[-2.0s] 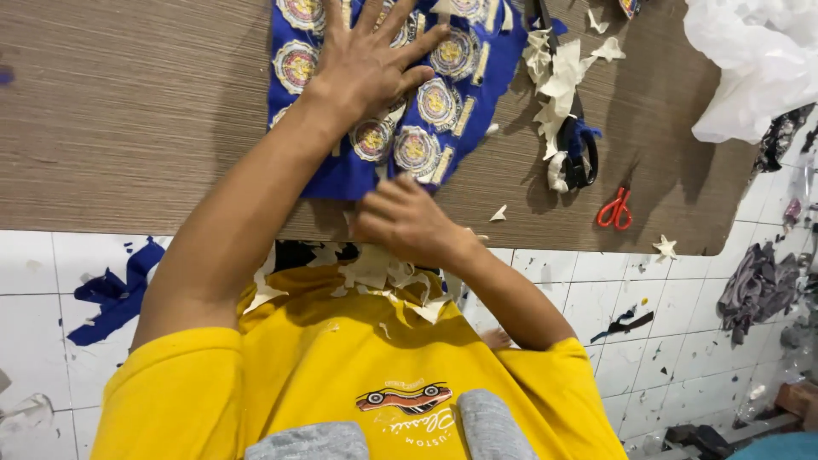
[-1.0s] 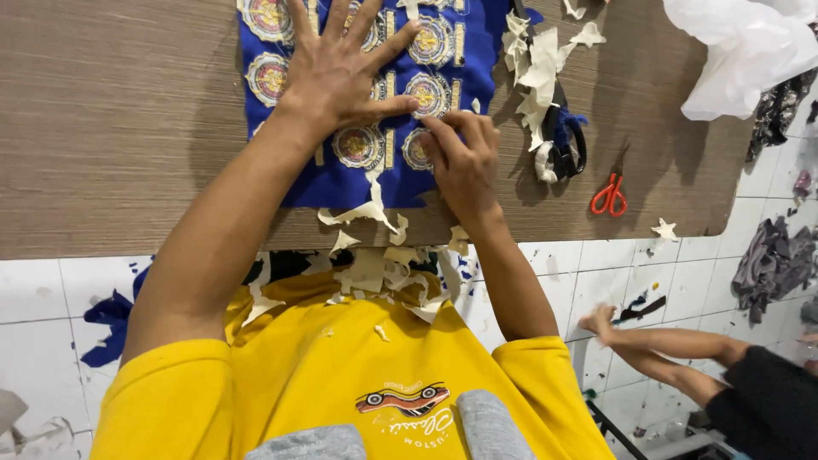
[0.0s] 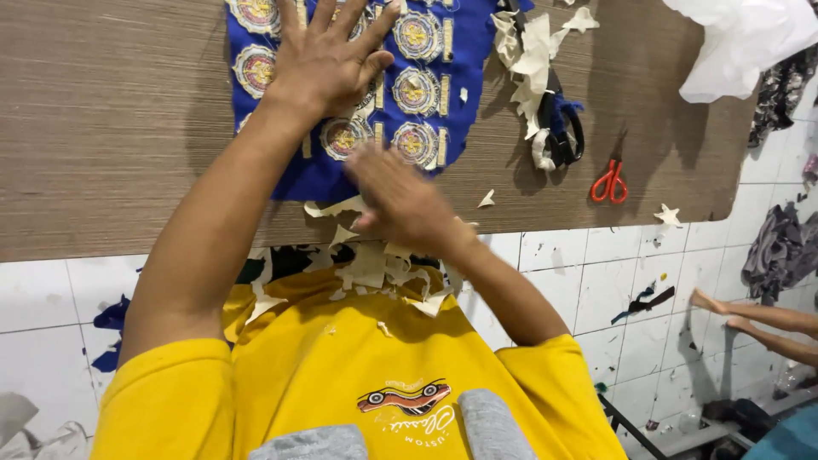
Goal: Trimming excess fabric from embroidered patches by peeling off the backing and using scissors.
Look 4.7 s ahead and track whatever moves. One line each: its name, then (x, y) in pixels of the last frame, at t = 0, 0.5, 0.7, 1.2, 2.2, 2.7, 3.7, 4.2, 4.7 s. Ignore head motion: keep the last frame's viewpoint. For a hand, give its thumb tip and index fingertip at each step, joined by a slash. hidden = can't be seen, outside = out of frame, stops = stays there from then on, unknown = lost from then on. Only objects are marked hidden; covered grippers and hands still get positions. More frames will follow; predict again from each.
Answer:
blue fabric sheet with embroidered patches: (358, 79) (354, 85) (348, 89) (354, 90) (351, 101) (343, 99) (358, 103) (358, 99) (366, 105)
left hand: (393, 54)/(396, 4) (366, 89)/(363, 55) (349, 145)/(352, 91) (347, 149)/(344, 87) (346, 178)/(336, 82) (359, 157)/(318, 83) (352, 181)/(312, 68) (357, 200)/(325, 63) (358, 202)/(327, 62)
right hand: (357, 222)/(360, 160) (347, 174)/(369, 167) (362, 166)/(367, 171) (373, 191)/(377, 176) (407, 210)/(414, 209) (357, 139)/(341, 131) (427, 86)/(426, 56) (335, 132)/(332, 128) (370, 159)/(347, 164)

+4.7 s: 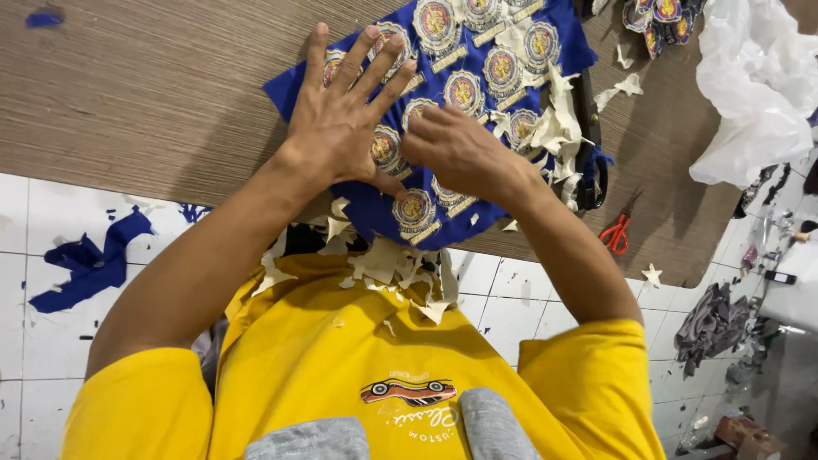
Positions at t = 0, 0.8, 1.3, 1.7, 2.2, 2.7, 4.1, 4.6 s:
blue fabric sheet with embroidered patches: (437, 109) (441, 112) (445, 109) (442, 111) (449, 103) (449, 109) (449, 117) (444, 128)
left hand: (404, 199)/(413, 58) (419, 121)/(418, 49) (416, 109)/(420, 47) (412, 109)/(422, 61) (411, 130)/(430, 73) (384, 203)/(428, 144) (357, 205)/(424, 136) (344, 210)/(414, 113)
right hand: (423, 160)/(400, 159) (413, 148)/(411, 149) (382, 252)/(363, 249) (389, 259)/(392, 254) (399, 225)/(405, 218) (397, 213)/(401, 213) (435, 288)/(421, 284) (415, 253)/(405, 251)

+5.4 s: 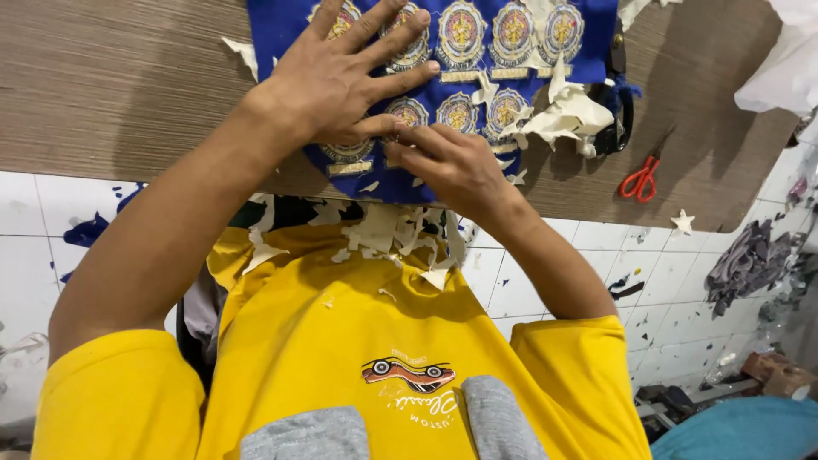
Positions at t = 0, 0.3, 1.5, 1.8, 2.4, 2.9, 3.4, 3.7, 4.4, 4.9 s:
blue fabric sheet with embroidered patches: (432, 70) (433, 66) (405, 68) (399, 68) (399, 57) (323, 50) (329, 55) stops
left hand: (405, 127)/(437, 62) (408, 110)/(441, 65) (444, 143)/(474, 64) (411, 169)/(459, 65) (422, 150)/(465, 68) (381, 107)/(376, 77) (448, 44)/outside (466, 46)/outside (471, 52)/outside (447, 53)/outside
right hand: (404, 150)/(391, 149) (395, 141)/(388, 152) (454, 130)/(456, 97) (514, 203)/(488, 186) (449, 186)/(451, 118) (475, 98)/(484, 79) (427, 201)/(405, 191) (430, 205)/(445, 196) (436, 168)/(431, 176) (425, 154)/(449, 129)

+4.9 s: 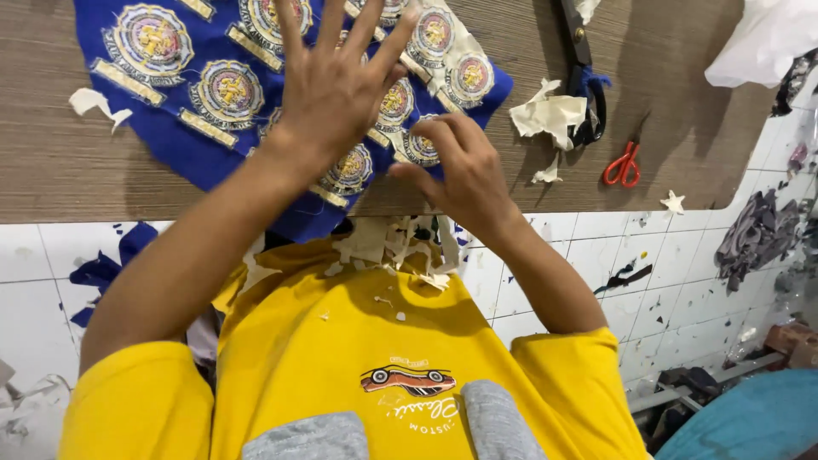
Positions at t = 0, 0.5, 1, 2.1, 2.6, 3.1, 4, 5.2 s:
blue fabric sheet with embroidered patches: (291, 83) (280, 80) (288, 73) (276, 68) (288, 60) (298, 56) (331, 66) (336, 98)
left hand: (407, 67)/(415, 11) (383, 160)/(397, 75) (377, 167)/(398, 75) (372, 121)/(387, 58) (382, 105)/(392, 57) (388, 109)/(402, 57) (124, 19)/outside (382, 195)/(371, 59)
right hand: (397, 166)/(418, 139) (475, 71)/(473, 89) (396, 127)/(388, 122) (421, 191)/(420, 202) (390, 149)/(390, 136) (390, 169)/(396, 180) (388, 176)/(407, 103) (424, 214)/(426, 186)

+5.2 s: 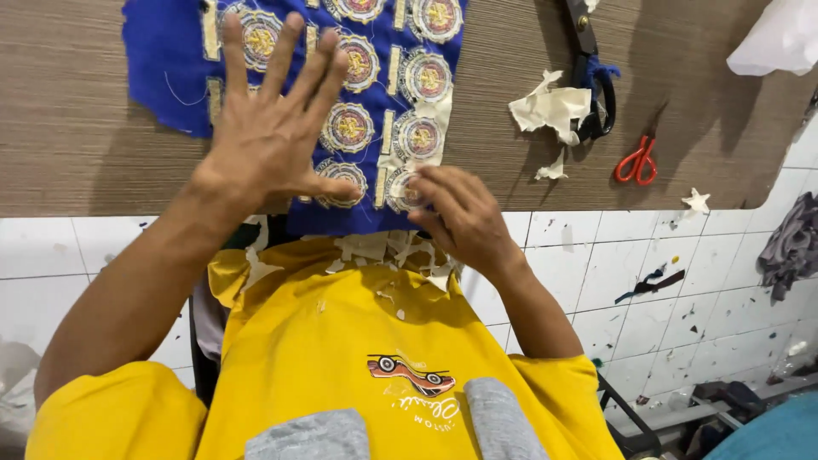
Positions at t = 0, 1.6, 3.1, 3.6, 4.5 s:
blue fabric sheet with embroidered patches: (320, 92) (302, 77) (326, 73) (330, 67) (332, 65)
left hand: (366, 189)/(354, 53) (352, 53)/outside (341, 93)/(342, 28) (346, 57)/outside (365, 71)/(360, 7)
right hand: (412, 209)/(415, 181) (398, 150)/(406, 114) (388, 139)/(385, 135) (353, 109)/(356, 110) (348, 130)/(365, 130)

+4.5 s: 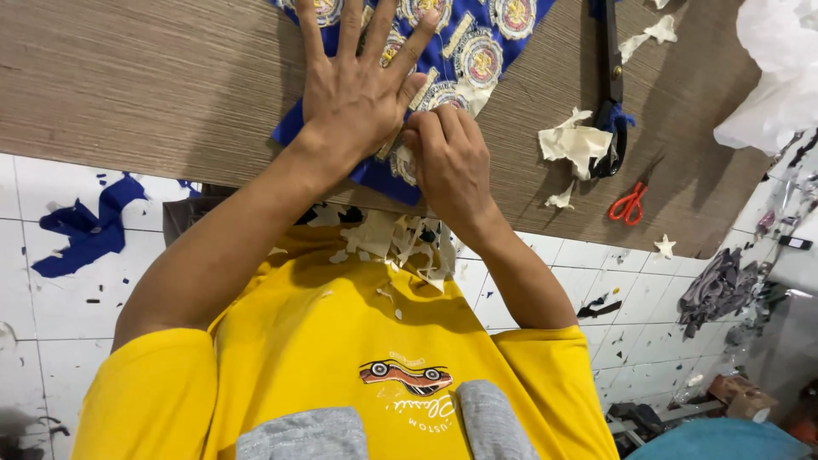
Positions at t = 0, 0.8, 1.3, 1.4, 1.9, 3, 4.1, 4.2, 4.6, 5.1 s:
blue fabric sheet with embroidered patches: (399, 61) (410, 56) (411, 58) (413, 59) (412, 55) (415, 53) (412, 47) (413, 43) (415, 43) (415, 37)
left hand: (428, 74)/(438, 10) (443, 71)/outside (441, 62)/(450, 0) (447, 58)/outside (450, 43)/outside (443, 73)/(446, 9) (447, 67)/outside (447, 63)/outside (444, 62)/outside unknown
right hand: (403, 128)/(415, 131) (426, 134)/(426, 123) (424, 113)/(425, 120) (423, 167)/(445, 185) (431, 177)/(446, 130) (440, 98)/(445, 93) (433, 154)/(430, 158) (407, 256)/(400, 248) (440, 128)/(446, 115) (448, 92)/(451, 90)

